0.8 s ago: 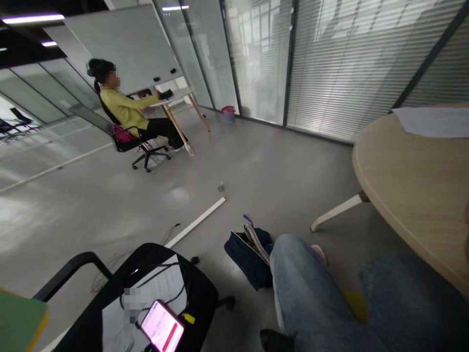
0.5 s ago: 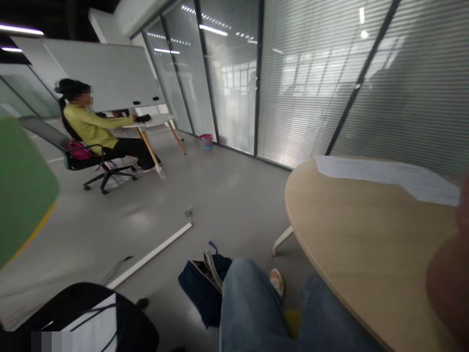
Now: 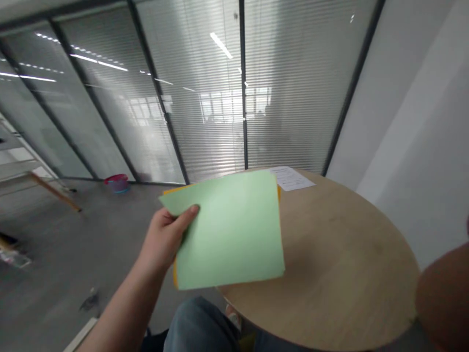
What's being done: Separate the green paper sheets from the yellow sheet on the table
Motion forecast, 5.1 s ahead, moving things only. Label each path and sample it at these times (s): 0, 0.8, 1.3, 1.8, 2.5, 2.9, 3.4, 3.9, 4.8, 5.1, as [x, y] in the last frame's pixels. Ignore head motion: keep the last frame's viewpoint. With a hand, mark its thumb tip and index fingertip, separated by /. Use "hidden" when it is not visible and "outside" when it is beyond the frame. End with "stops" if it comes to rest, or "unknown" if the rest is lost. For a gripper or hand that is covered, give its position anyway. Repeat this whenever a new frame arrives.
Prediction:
light green paper sheet: hidden [280, 195] [280, 195] [287, 203] [310, 216] [307, 202] stops
light green paper sheet: hidden hidden hidden [255, 219] [266, 214] [275, 218] [290, 218] [303, 218] [305, 236] [305, 236]
light green paper sheet: hidden hidden hidden hidden hidden hidden [264, 213] [250, 192] [274, 201] [274, 201]
yellow paper sheet: hidden [283, 250] [283, 247] [277, 247] [275, 239] [285, 244] [288, 238] [258, 215] [279, 229] [280, 230]

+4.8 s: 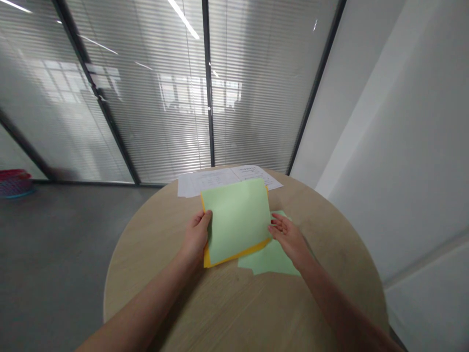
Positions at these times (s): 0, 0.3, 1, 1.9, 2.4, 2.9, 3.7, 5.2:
light green paper sheet: [237, 219] [238, 219] [249, 216] [277, 243] [277, 243] [277, 243] [277, 243] hidden
yellow paper sheet: [245, 252] [247, 252] [220, 243] [225, 216] [230, 228] [243, 226] [273, 224] [273, 246]
yellow paper sheets: hidden hidden hidden hidden hidden hidden [213, 214] [226, 241]
left hand: [214, 213]/[218, 212] [212, 213]/[217, 211] [211, 212]/[216, 211] [202, 207]/[214, 208] [213, 211]/[221, 210] [213, 210]/[218, 210] [197, 204]/[204, 202] [197, 212]/[209, 210]
right hand: [267, 227]/[269, 219] [267, 227]/[271, 229] [278, 225]/[277, 228] [276, 222]/[275, 214] [256, 232]/[258, 219] [268, 226]/[266, 232] [294, 219]/[289, 221] [281, 222]/[266, 216]

